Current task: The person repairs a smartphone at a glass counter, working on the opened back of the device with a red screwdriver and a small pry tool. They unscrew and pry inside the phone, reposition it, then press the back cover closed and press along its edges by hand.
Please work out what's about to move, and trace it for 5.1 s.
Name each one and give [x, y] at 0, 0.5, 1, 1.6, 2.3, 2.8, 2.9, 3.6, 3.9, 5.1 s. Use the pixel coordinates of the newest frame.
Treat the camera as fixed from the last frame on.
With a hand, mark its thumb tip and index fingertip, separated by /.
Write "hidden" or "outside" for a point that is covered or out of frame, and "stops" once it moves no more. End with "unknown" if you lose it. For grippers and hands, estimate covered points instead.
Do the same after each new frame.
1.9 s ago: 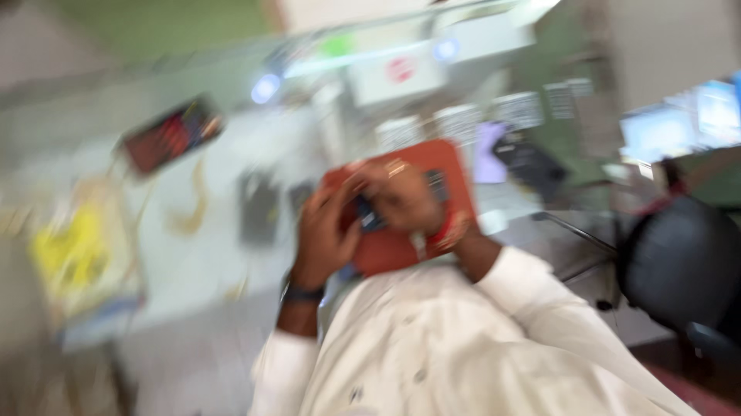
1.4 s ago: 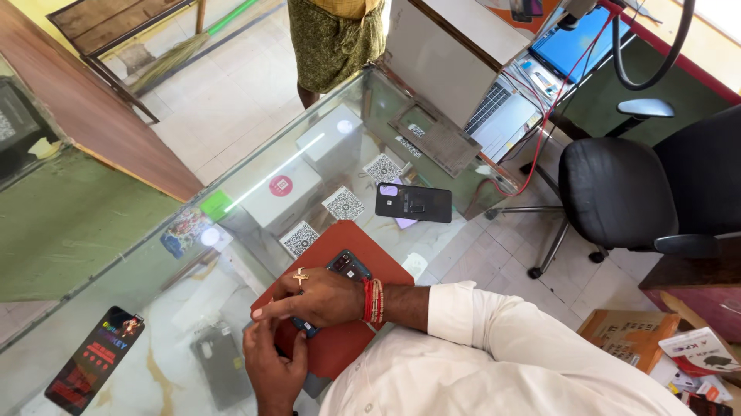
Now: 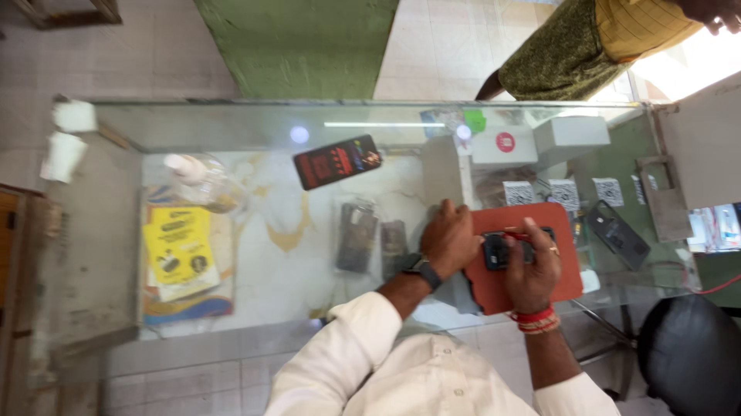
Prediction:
dark smartphone with open back: [518, 248] [518, 248] [518, 248] [518, 248] [518, 248] [518, 248] [518, 248] [518, 248] [518, 248] [381, 249]
red screwdriver: [513, 237] [522, 230] [514, 228] [559, 224] [597, 221] [557, 244] [543, 243] [440, 259] [435, 265] [372, 251]
torn red work mat: [518, 259] [515, 257] [512, 254] [516, 259] [522, 258] [498, 259] [481, 257] [369, 264] stops
left hand: [483, 237]/[465, 215] [475, 244]/[469, 202] [481, 240]/[481, 217] [469, 248]/[473, 235] [467, 261]/[450, 237] [447, 254]/[439, 248] [428, 253]/[420, 246] [314, 254]/[310, 237] [306, 243]/[300, 224] [329, 286]/[327, 226]
right hand: [513, 238]/[526, 217] [514, 228]/[546, 201] [498, 219]/[525, 195] [501, 238]/[526, 214] [587, 229]/[601, 206] [555, 246]/[559, 244] [541, 244]/[544, 243] [436, 255]/[441, 259] [433, 268]/[437, 261] [366, 260]/[390, 238]

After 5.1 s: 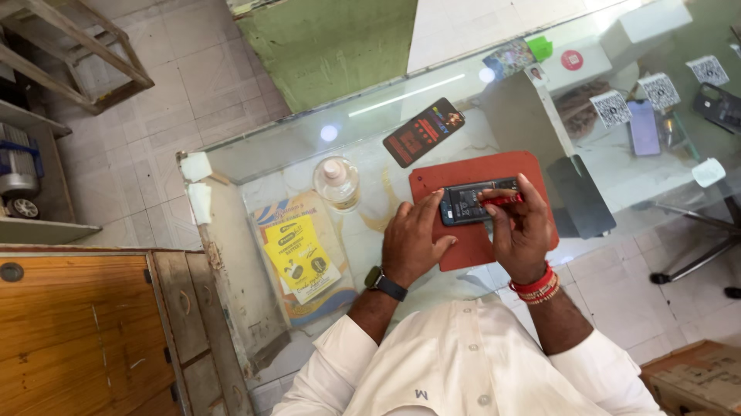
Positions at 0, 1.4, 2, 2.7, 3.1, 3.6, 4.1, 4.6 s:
dark smartphone with open back: [479, 201] [483, 205] [484, 204] [486, 205] [496, 205] [507, 205] [505, 200] [484, 205]
red screwdriver: [500, 194] [458, 190] [441, 194] hidden hidden hidden hidden [447, 193]
left hand: [454, 242]/[440, 188] [449, 242]/[429, 180] [449, 239]/[430, 179] [449, 237]/[432, 176] [446, 238]/[428, 182] [448, 240]/[426, 189] [452, 238]/[430, 183] [453, 240]/[435, 209]
right hand: [493, 205]/[518, 175] [455, 195]/[464, 171] [451, 197]/[447, 181] [459, 192]/[444, 172] [453, 198]/[449, 177] [448, 204]/[438, 185] [458, 196]/[446, 181] [448, 196]/[442, 179]

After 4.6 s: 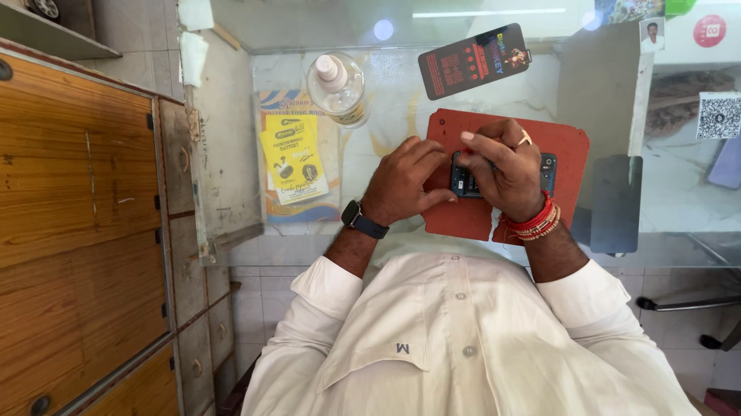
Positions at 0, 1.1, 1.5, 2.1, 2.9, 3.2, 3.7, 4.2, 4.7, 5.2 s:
red screwdriver: [465, 148] [499, 169] [483, 173] [459, 181] [469, 173] [467, 169] [464, 167] [461, 173] [465, 177] [484, 178]
left hand: [452, 200]/[447, 160] [453, 206]/[460, 147] [454, 205]/[460, 147] [452, 200]/[459, 146] [452, 201]/[458, 149] [453, 201]/[456, 154] [454, 202]/[458, 150] stops
right hand: [466, 151]/[466, 129] [489, 173]/[516, 140] [475, 176]/[494, 148] [471, 182]/[461, 170] [472, 177]/[458, 157] [467, 176]/[458, 154] [471, 175]/[460, 158] [460, 178]/[455, 157] [461, 182]/[465, 158] [477, 180]/[494, 151]

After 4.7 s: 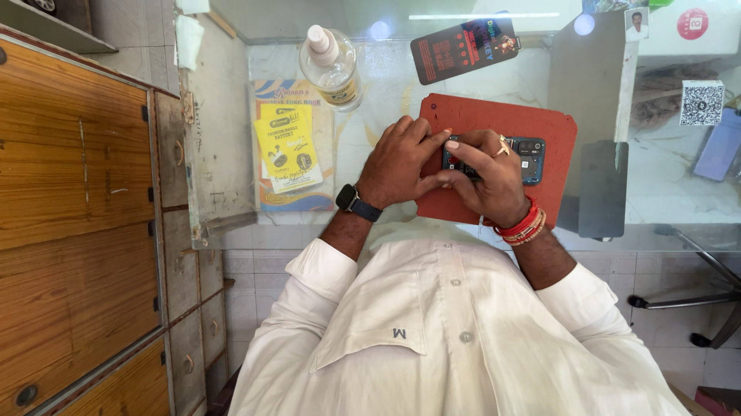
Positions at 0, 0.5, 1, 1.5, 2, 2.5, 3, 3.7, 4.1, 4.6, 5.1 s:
red screwdriver: [454, 159] [473, 159] [457, 170] hidden hidden hidden [452, 164] [450, 165] [457, 166] [479, 164] [463, 176]
right hand: [450, 165]/[454, 139] [467, 163]/[482, 131] [449, 174]/[463, 157] [448, 176]/[441, 162] [457, 171]/[440, 155] [443, 175]/[435, 159] [447, 178]/[447, 150] [450, 171]/[450, 148] [458, 171]/[452, 149] [474, 167]/[488, 140] [459, 182]/[473, 162]

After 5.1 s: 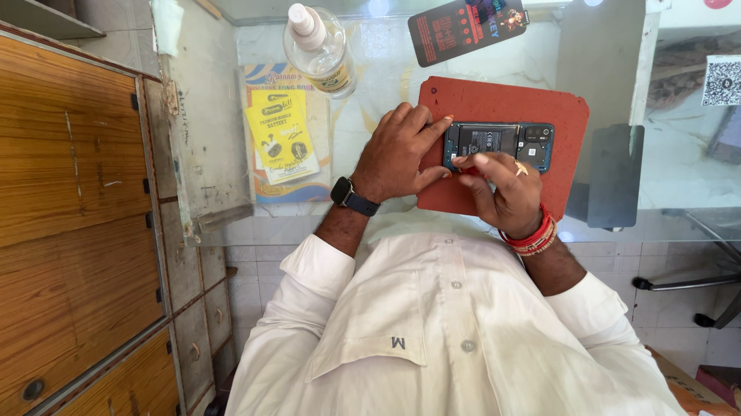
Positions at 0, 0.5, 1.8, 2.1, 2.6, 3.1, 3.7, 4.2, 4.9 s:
right hand: [462, 173]/[477, 154] [456, 179]/[459, 166] [458, 177]/[457, 156] [460, 181]/[460, 160] [468, 174]/[451, 158] [465, 173]/[461, 157] [458, 173]/[454, 153] [459, 183]/[461, 162] [455, 192]/[466, 165]

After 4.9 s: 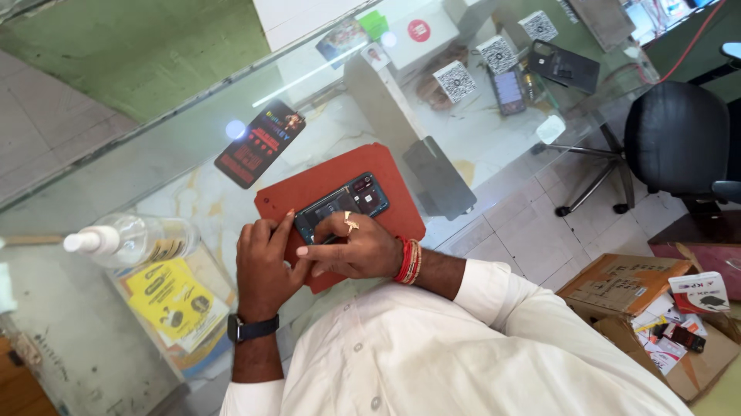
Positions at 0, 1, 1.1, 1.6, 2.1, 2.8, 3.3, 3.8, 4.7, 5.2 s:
dark smartphone with open back: [343, 210] [340, 210] [341, 210] [342, 209] [342, 209] [345, 210] [339, 203] [338, 199] [331, 185] [332, 187]
red screwdriver: hidden [327, 218] [330, 212] [381, 201] [387, 206] [400, 209] [375, 182] [361, 193] [365, 198] [368, 204]
left hand: [309, 249]/[291, 210] [321, 255]/[290, 212] [321, 255]/[287, 209] [317, 250]/[293, 214] [321, 252]/[295, 200] [314, 235]/[302, 220] [310, 214]/[293, 191] [326, 234]/[296, 192] [301, 223]/[263, 193] [324, 244]/[268, 197]
right hand: [322, 268]/[304, 250] [332, 219]/[320, 197] [335, 216]/[325, 190] [375, 208]/[360, 163] [383, 222]/[359, 173] [379, 205]/[377, 192] [365, 182]/[361, 167] [358, 218]/[348, 180] [364, 187]/[347, 175] [363, 185]/[346, 176]

